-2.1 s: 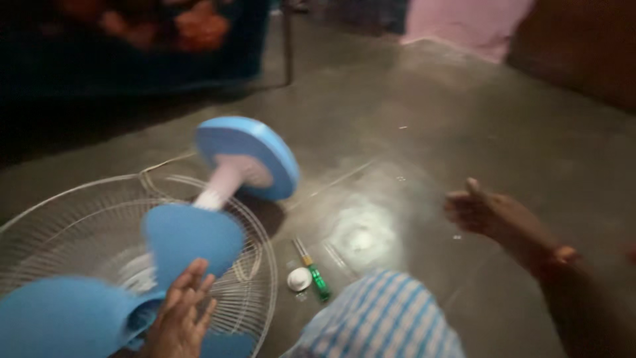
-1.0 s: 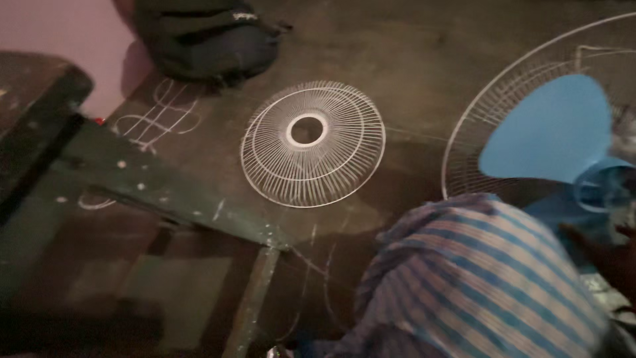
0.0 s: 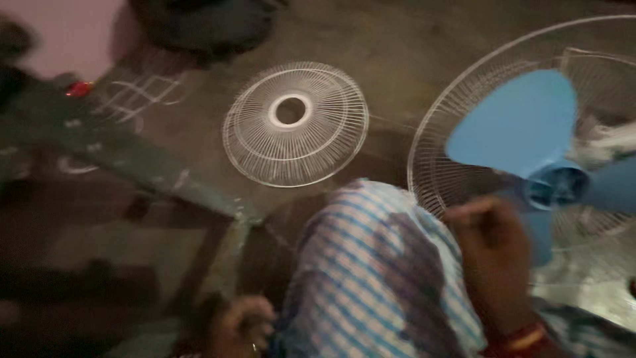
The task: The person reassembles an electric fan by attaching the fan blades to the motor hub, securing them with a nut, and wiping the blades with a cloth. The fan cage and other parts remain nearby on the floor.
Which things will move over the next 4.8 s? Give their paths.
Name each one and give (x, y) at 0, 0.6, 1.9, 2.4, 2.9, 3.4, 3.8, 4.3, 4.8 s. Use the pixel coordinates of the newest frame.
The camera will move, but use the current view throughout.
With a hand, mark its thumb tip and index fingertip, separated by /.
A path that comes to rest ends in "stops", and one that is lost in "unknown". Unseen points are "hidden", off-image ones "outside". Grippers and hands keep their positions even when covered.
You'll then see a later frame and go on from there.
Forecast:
left hand: (210, 289)/(206, 283) (252, 311)/(246, 298) (591, 195)/(574, 179) (577, 171)/(576, 162) (621, 191)/(596, 159) (622, 193)/(623, 180) outside/(635, 183) (623, 182)/(622, 181) (610, 174)/(613, 170)
right hand: (458, 220)/(460, 219) (308, 303)/(303, 293) outside outside outside outside outside outside (633, 211)/outside

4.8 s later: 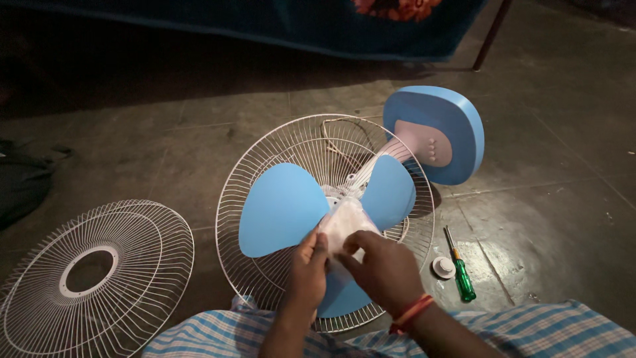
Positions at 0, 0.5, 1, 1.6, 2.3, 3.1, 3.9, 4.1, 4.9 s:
plastic packet of tissues: (349, 232) (352, 234) (344, 233) (344, 237) (348, 239) (347, 238) (341, 235) (336, 235) (349, 236)
white wiping tissue: hidden hidden hidden hidden hidden hidden (340, 245) (343, 245) (358, 240)
left hand: (320, 234)/(329, 223) (323, 234)/(329, 213) (312, 230)/(315, 213) (342, 241)/(330, 227) (333, 239)/(343, 237) (332, 238)/(340, 236) (334, 242)/(330, 234) (328, 241)/(326, 237) (339, 243)/(329, 218)
right hand: (339, 255)/(349, 247) (340, 265)/(352, 243) (347, 252)/(348, 252) (353, 244)/(347, 246) (350, 245)/(348, 249) (350, 251)/(349, 253) (353, 250)/(350, 253) (359, 249)/(354, 253) (363, 227)/(363, 226)

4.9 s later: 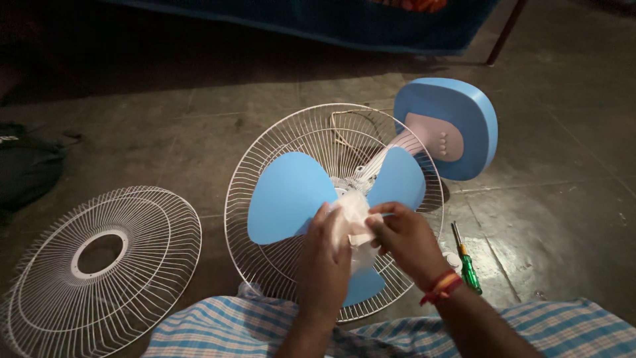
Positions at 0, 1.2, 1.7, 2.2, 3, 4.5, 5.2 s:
plastic packet of tissues: (353, 227) (353, 219) (354, 219) (359, 218) (421, 182) (489, 253) (489, 253)
white wiping tissue: (362, 232) (355, 214) (354, 218) (358, 224) (316, 228) (358, 225) (365, 231)
left hand: (343, 234)/(333, 209) (340, 230)/(343, 234) (328, 226)/(338, 228) (348, 239)/(351, 236) (292, 215)/(306, 217) (330, 221)/(287, 179) (341, 254)/(338, 209)
right hand: (367, 219)/(368, 217) (352, 234)/(352, 224) (359, 237)/(366, 224) (361, 232)/(365, 229) (424, 189)/(438, 179) (359, 248)/(360, 236) (360, 251)/(356, 245)

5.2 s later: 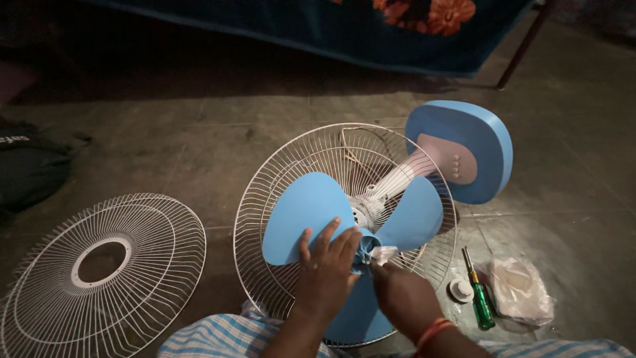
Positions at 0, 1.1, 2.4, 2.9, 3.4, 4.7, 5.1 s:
white wiping tissue: (383, 256) (374, 263) (413, 227) (382, 243) (392, 251) (373, 263) (372, 264)
left hand: (358, 279)/(358, 233) (355, 274)/(351, 228) (353, 278)/(356, 228) (346, 275)/(359, 231) (351, 277)/(361, 232) (359, 285)/(359, 230) (357, 277)/(360, 230)
right hand: (377, 277)/(372, 269) (375, 281)/(367, 261) (423, 227)/(418, 217) (376, 266)/(376, 255) (384, 282)/(374, 251) (377, 275)/(378, 267) (375, 287)/(371, 265)

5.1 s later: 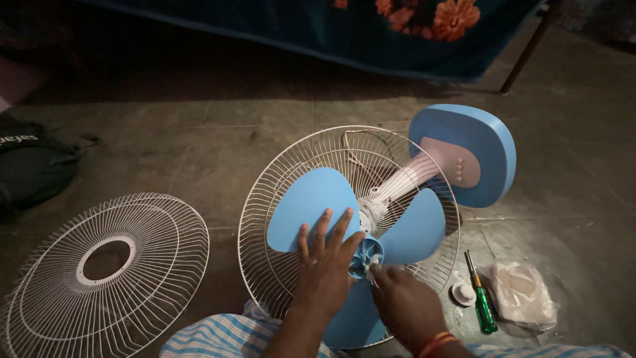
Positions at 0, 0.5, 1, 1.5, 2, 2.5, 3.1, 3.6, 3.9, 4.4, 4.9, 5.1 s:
white wiping tissue: (374, 266) (373, 269) (365, 268) (356, 269) (353, 268) (356, 261) (392, 230) (370, 257) (365, 255) (409, 230) (375, 244) (376, 245)
left hand: (359, 278)/(362, 231) (343, 261)/(358, 229) (359, 278)/(357, 230) (317, 228)/(271, 210) (320, 226)/(280, 211) (325, 229)/(280, 212) (320, 227)/(280, 207) (321, 228)/(277, 207) (322, 228)/(280, 207) (320, 230)/(279, 207) (321, 228)/(283, 209) (322, 228)/(284, 210)
right hand: (376, 289)/(373, 267) (377, 283)/(373, 273) (367, 301)/(359, 269) (359, 284)/(346, 274) (366, 286)/(355, 272) (356, 277)/(351, 262) (389, 249)/(386, 236) (376, 274)/(374, 262) (377, 274)/(370, 255) (400, 246)/(408, 240) (379, 261)/(375, 246) (382, 273)/(373, 250)

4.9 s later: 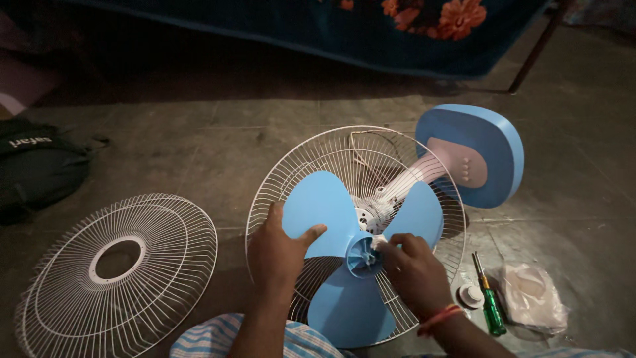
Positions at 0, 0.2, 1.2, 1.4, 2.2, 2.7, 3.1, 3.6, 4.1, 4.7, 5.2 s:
white wiping tissue: (379, 244) (380, 245) (372, 277) (367, 276) (415, 240) (376, 263) (376, 267) (377, 269) (370, 243) (351, 247) (336, 249)
right hand: (383, 261)/(379, 246) (386, 273)/(377, 250) (367, 307)/(365, 270) (365, 298)/(356, 262) (412, 242)/(409, 232) (379, 271)/(384, 263) (375, 286)/(374, 258) (381, 279)/(378, 268) (361, 254)/(362, 246) (376, 228)/(369, 223) (345, 268)/(339, 259)

